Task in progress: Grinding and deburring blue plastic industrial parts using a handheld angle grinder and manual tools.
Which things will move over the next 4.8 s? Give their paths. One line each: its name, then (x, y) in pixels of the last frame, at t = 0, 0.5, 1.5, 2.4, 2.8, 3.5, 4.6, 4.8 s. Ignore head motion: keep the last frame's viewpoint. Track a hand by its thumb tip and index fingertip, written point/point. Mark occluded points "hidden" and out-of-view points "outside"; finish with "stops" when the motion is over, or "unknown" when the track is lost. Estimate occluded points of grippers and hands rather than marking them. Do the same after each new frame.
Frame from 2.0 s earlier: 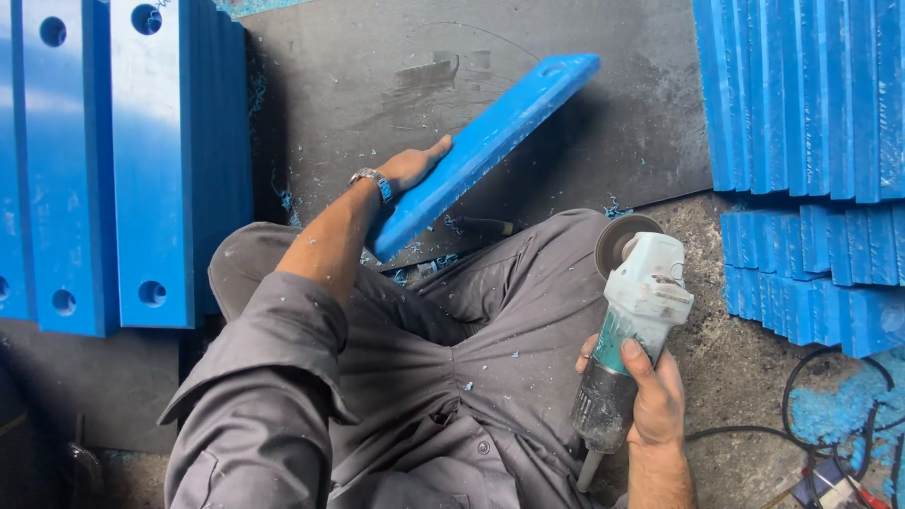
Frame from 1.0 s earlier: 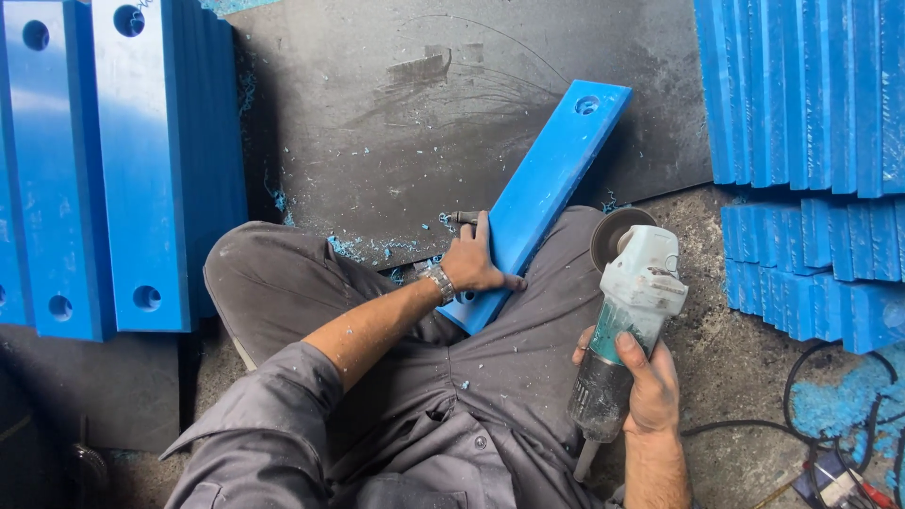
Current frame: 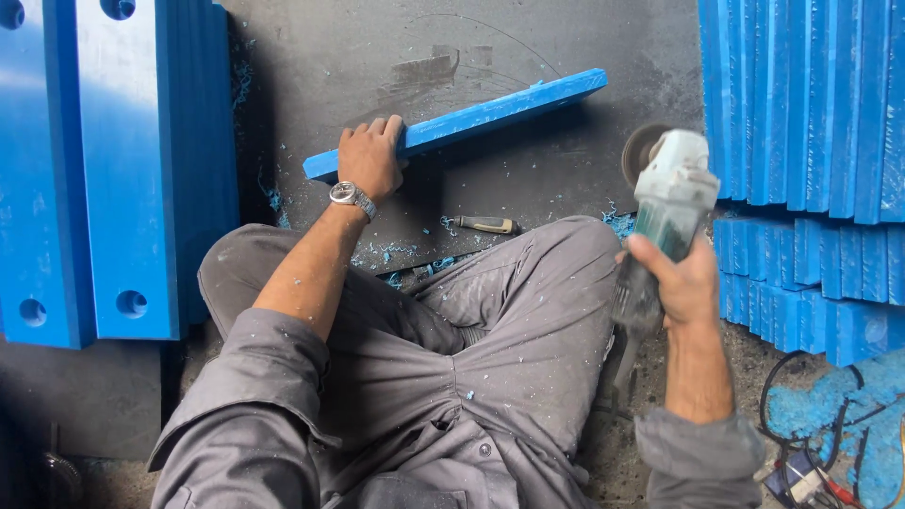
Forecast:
blue plastic bar with two holes: (460, 129) (456, 131) (442, 134) (444, 134) (465, 123) (480, 123) (516, 107) (518, 108)
white and teal angle grinder: (665, 219) (651, 149) (591, 150) (496, 165) (565, 151) (507, 163) (523, 163) (435, 190)
left hand: (396, 160)/(397, 131) (396, 158)/(396, 134) (393, 157)/(391, 138) (379, 154)/(385, 138) (342, 149)/(346, 137) (363, 151)/(371, 139) (386, 168)/(384, 142) (387, 173)/(385, 141)
right hand: (634, 242)/(648, 216) (622, 165)/(647, 144) (567, 168)/(600, 147) (478, 193)/(508, 161) (537, 168)/(564, 151) (488, 186)/(516, 160) (497, 188)/(533, 162) (422, 221)/(450, 179)

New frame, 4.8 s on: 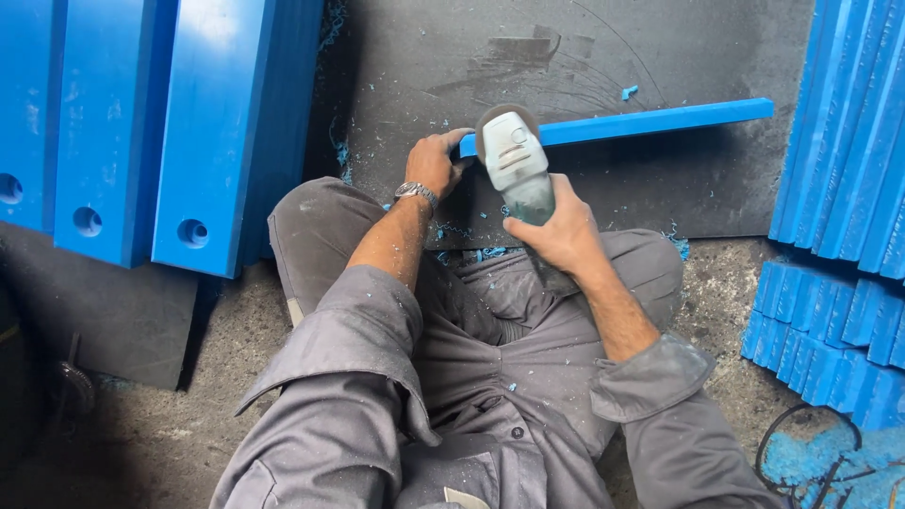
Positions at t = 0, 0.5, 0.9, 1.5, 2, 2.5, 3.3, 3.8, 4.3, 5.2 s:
blue plastic bar with two holes: (617, 127) (610, 129) (608, 123) (611, 135) (619, 135) (508, 142) (518, 148) (521, 145) (593, 98) (633, 208)
white and teal angle grinder: (526, 192) (517, 196) (518, 196) (520, 217) (666, 215) (593, 239) (580, 207) (756, 220) (775, 343) (747, 393)
left hand: (464, 162)/(471, 130) (462, 163)/(469, 130) (462, 162)/(469, 129) (460, 167)/(470, 133) (481, 166)/(485, 138) (439, 172)/(448, 138) (463, 154)/(466, 149) (471, 157)/(475, 143) (579, 131)/(589, 94) (601, 246)/(635, 226)
right hand: (508, 221)/(540, 185) (501, 226)/(533, 189) (497, 225)/(529, 192) (500, 242)/(530, 204) (644, 222)/(657, 208) (575, 259)/(583, 238) (563, 225)/(578, 203) (741, 225)/(744, 215) (757, 358)/(750, 334) (706, 436)/(726, 376)

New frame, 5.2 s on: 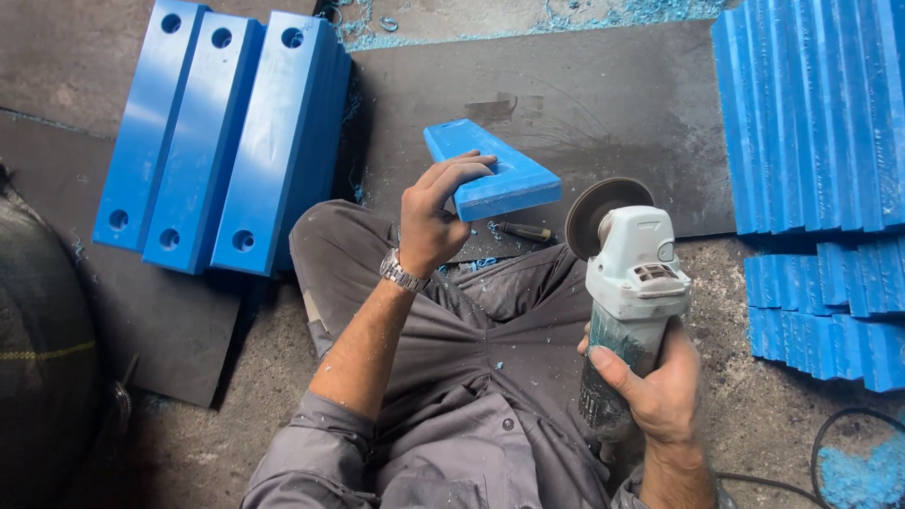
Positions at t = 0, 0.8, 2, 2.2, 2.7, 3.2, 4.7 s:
blue plastic bar with two holes: (482, 160) (497, 170) (504, 173) (499, 174) (496, 174) (506, 180) (482, 144)
white and teal angle grinder: (628, 311) (628, 310) (557, 316) (607, 315) (612, 321) (572, 358) (676, 283)
left hand: (475, 197)/(483, 169) (495, 208)/(509, 185) (525, 224)/(520, 190) (520, 220)/(519, 188) (503, 216)/(510, 189) (521, 235)/(520, 197) (390, 154)/(368, 131)
right hand: (597, 352)/(616, 306) (589, 349)/(625, 302) (524, 364)/(568, 303) (560, 358)/(609, 301) (569, 365)/(606, 311) (548, 406)/(577, 352) (656, 289)/(657, 285)

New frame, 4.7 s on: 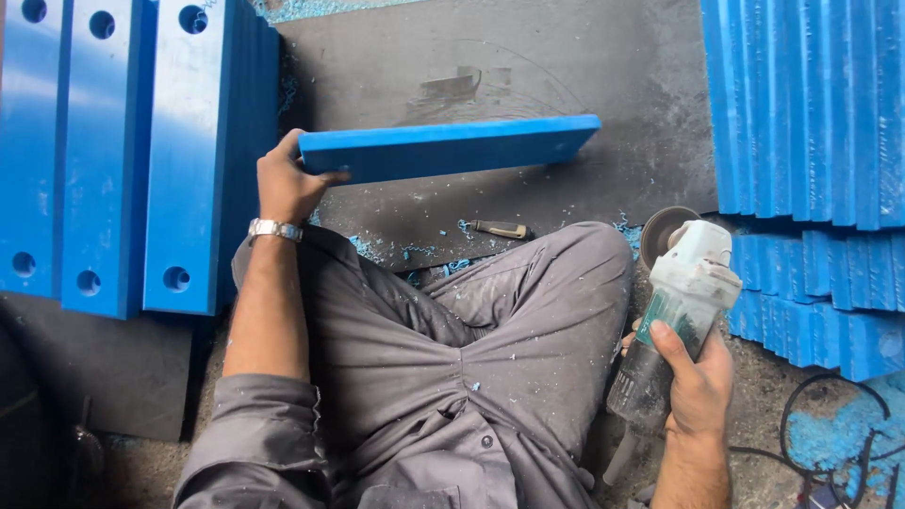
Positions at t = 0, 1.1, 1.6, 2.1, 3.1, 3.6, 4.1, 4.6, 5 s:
blue plastic bar with two holes: (452, 148) (489, 124) (488, 117) (481, 119) (489, 114) (486, 114) (491, 129) (491, 134) (502, 129)
white and teal angle grinder: (677, 314) (539, 165) (412, 171) (512, 155) (376, 172) (379, 175) (624, 159) (557, 162) (671, 161)
left hand: (348, 173)/(318, 149) (366, 157)/(365, 131) (356, 159)/(361, 129) (361, 158)/(361, 132) (361, 161)/(363, 126) (357, 163)/(362, 125) (369, 167)/(368, 137) (376, 163)/(367, 136) (380, 170)/(368, 143)
right hand: (657, 326)/(656, 311) (515, 175)/(540, 163) (392, 192)/(429, 161) (483, 165)/(521, 152) (356, 200)/(390, 162) (358, 202)/(393, 168) (596, 157)/(622, 154) (534, 177)/(563, 159) (647, 168)/(664, 160)

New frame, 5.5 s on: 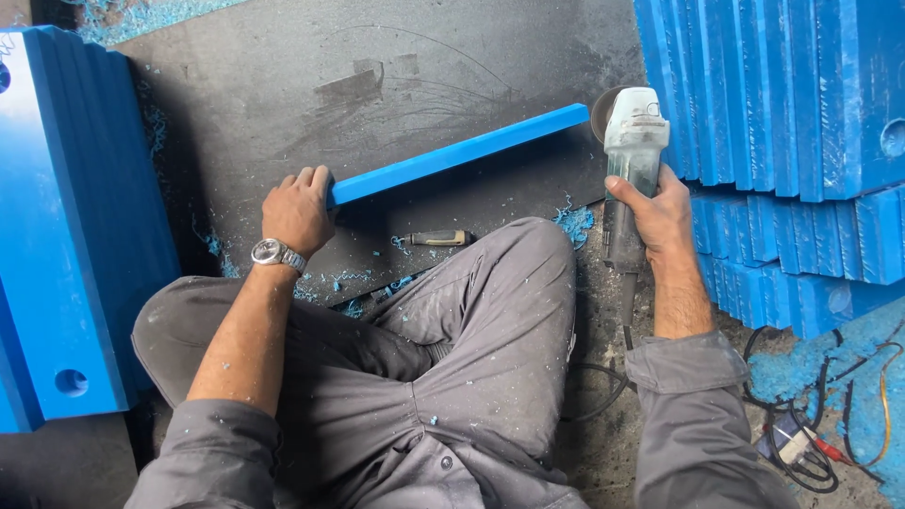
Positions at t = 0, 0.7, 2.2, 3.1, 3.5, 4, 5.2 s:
blue plastic bar with two holes: (452, 156) (451, 153) (468, 167) (436, 157) (373, 166) (377, 176) (384, 150)
white and teal angle grinder: (632, 168) (565, 178) (321, 368) (532, 265) (441, 288) (400, 256) (658, 347)
left hand: (320, 205)/(321, 182) (326, 209)/(326, 184) (350, 202)/(345, 177) (303, 208)/(289, 189) (283, 211)/(273, 182) (309, 201)/(309, 183) (329, 190)/(327, 150)
right hand: (610, 184)/(629, 162) (550, 198)/(573, 174) (407, 317)/(420, 276) (550, 245)/(557, 226) (469, 270)/(483, 238) (416, 257)/(438, 229) (590, 348)/(644, 332)

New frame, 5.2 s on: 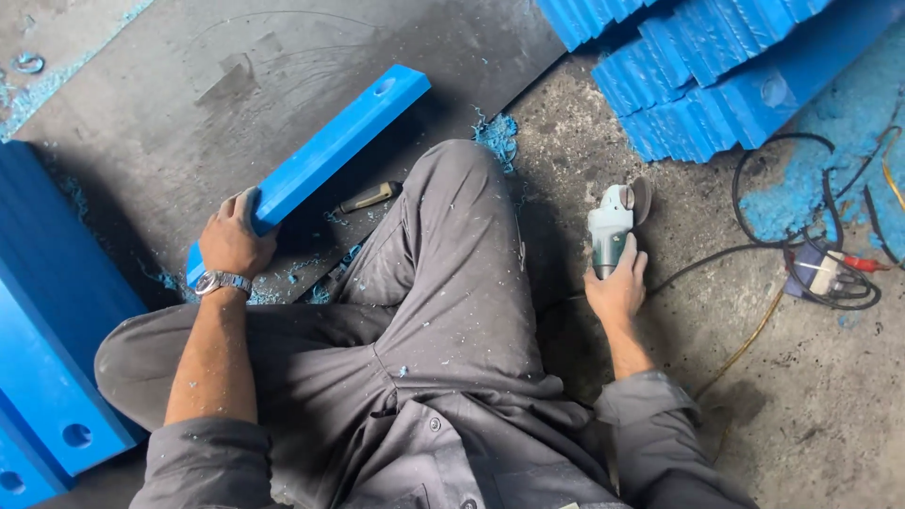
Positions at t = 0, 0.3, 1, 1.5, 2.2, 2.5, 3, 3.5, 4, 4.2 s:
blue plastic bar with two holes: (308, 170) (317, 165) (317, 173) (324, 201) (314, 215) (299, 230) (302, 220) (296, 224) (302, 218) (302, 220)
white and teal angle grinder: (612, 236) (622, 234) (604, 241) (393, 328) stops
small hand deburring tool: (368, 198) (368, 198) (368, 198) (368, 198) (402, 142) (395, 144) (423, 147) (396, 127) (401, 120) (416, 142)
left hand: (276, 225)/(257, 191) (291, 229)/(256, 181) (301, 235)/(263, 183) (311, 260)/(270, 208) (319, 280)/(275, 199) (321, 262)/(270, 203) (325, 252)/(276, 194) stops
right hand: (586, 270)/(630, 233) (594, 268)/(634, 234) (580, 265)/(626, 250) (371, 254)/(362, 227) (403, 151)/(399, 120) (386, 154)/(387, 139) (409, 156)/(428, 150) (390, 136)/(398, 119) (395, 128)/(404, 114) (406, 151)/(426, 145)

